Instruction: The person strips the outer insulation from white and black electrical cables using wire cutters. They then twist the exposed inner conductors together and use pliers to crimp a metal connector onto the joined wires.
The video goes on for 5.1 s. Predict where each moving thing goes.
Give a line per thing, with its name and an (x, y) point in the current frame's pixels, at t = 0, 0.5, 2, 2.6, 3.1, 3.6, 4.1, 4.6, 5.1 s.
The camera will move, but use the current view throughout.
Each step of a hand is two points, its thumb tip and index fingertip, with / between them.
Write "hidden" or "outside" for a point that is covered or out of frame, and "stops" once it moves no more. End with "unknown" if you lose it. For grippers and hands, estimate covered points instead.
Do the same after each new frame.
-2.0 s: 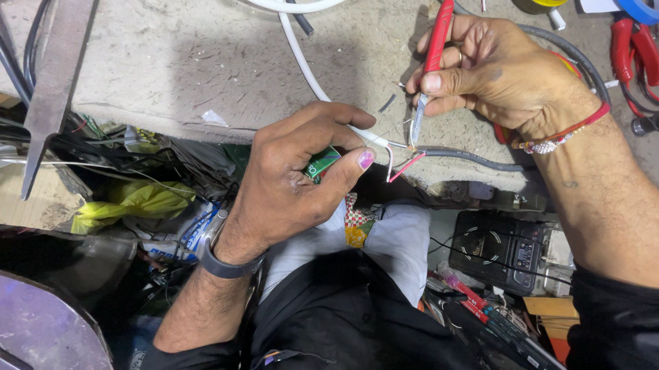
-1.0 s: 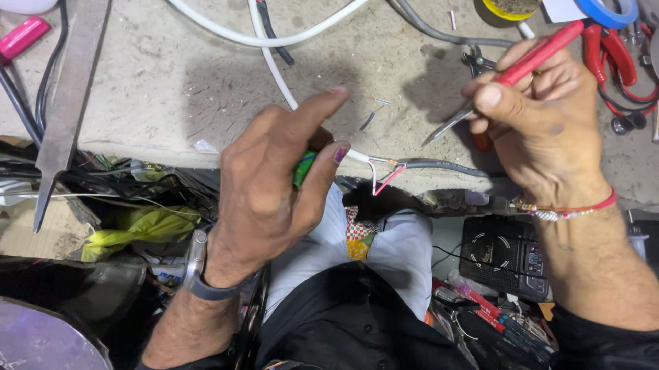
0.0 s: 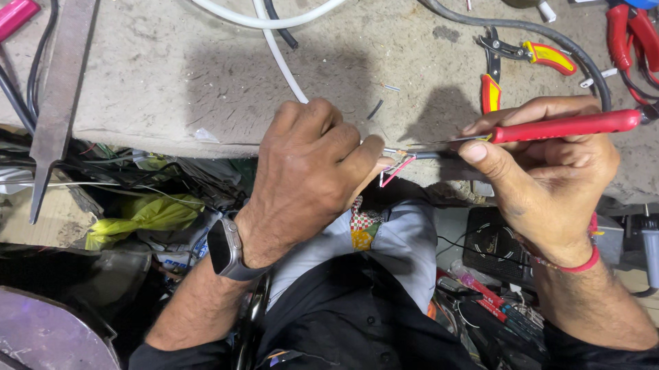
red-handled long-nose pliers: (525, 132) (520, 141) (504, 179) (495, 190) (485, 202) (633, 123) (578, 85) stops
left hand: (375, 163)/(375, 142) (375, 158)/(376, 145) (376, 160)/(378, 153) (381, 160)/(382, 156) (388, 164)/(381, 160) stops
right hand: (468, 140)/(510, 124) (461, 152)/(501, 129) (450, 172)/(490, 162) (442, 180)/(495, 168) (433, 189)/(480, 177) (604, 102)/(634, 85) (440, 165)/(441, 147) (403, 171)/(403, 153) (402, 165)/(410, 155)

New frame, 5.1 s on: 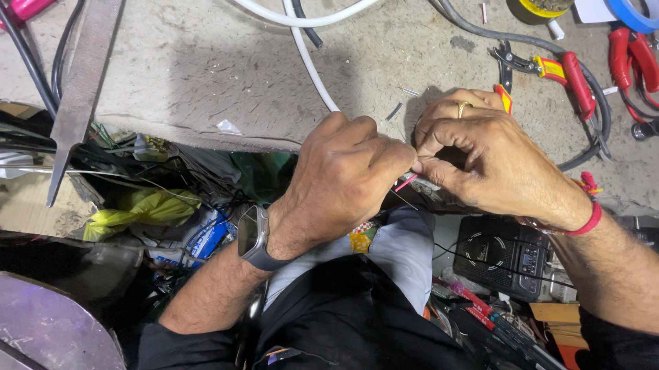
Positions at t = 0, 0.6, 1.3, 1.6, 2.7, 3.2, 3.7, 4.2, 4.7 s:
green tube of solder wire: hidden hidden hidden hidden hidden (336, 190) (356, 235) (374, 273) (343, 254)
left hand: (400, 167)/(400, 164) (396, 163)/(403, 155) (404, 165)/(410, 151) (406, 167)/(410, 150) (404, 174)/(406, 150) (388, 182)/(361, 176) (406, 246)/(393, 244) (420, 271)/(399, 262) (380, 234)/(378, 226)
right hand: (419, 168)/(426, 159) (427, 169)/(426, 148) (419, 166)/(422, 152) (416, 173)/(427, 145) (418, 169)/(422, 161) (452, 174)/(447, 139) (415, 248)/(462, 224) (454, 226)/(513, 181) (554, 243)/(505, 205)

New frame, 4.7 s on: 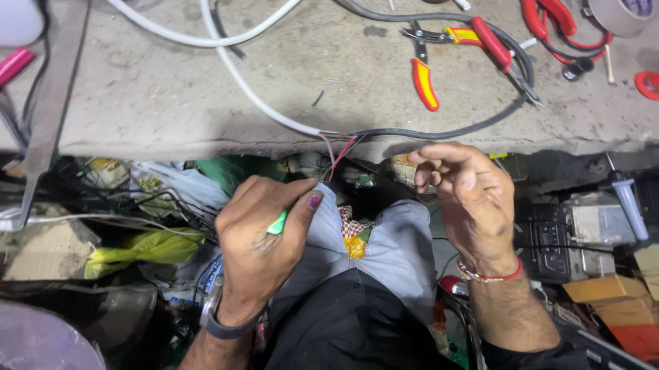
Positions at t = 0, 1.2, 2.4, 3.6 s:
green tube of solder wire: (277, 223) (292, 207) (314, 206) (316, 212)
grey-blue soldering iron: (625, 195) (582, 91) (489, 63) (486, 72)
left hand: (311, 200)/(306, 192) (314, 188)/(304, 194) (322, 184)/(315, 194) (321, 185)/(312, 199)
right hand: (477, 176)/(437, 157) outside/(639, 162) (529, 45)/(514, 53) (527, 56)/(509, 60)

